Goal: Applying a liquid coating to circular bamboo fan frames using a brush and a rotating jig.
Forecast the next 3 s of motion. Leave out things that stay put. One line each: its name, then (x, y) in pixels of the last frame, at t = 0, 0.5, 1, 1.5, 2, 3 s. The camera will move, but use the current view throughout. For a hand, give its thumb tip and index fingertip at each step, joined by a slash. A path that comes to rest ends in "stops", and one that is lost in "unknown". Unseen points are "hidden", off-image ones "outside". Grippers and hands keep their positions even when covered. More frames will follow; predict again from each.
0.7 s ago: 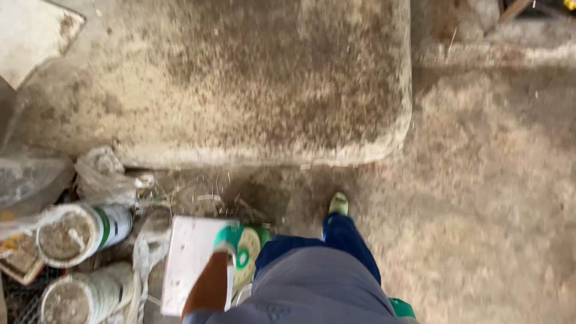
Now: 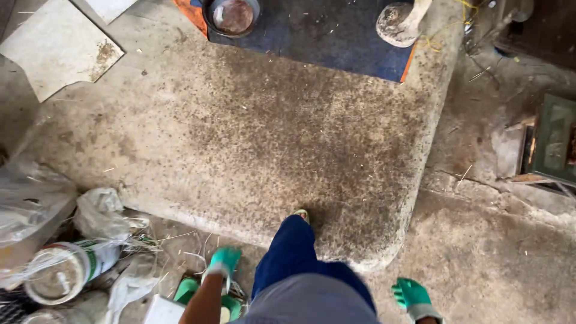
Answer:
left hand: (237, 265)/(241, 251) (262, 134)/(254, 135) (299, 90)/(294, 104) outside outside outside
right hand: (401, 278)/(397, 277) (410, 201)/(405, 205) outside/(418, 4) outside outside outside

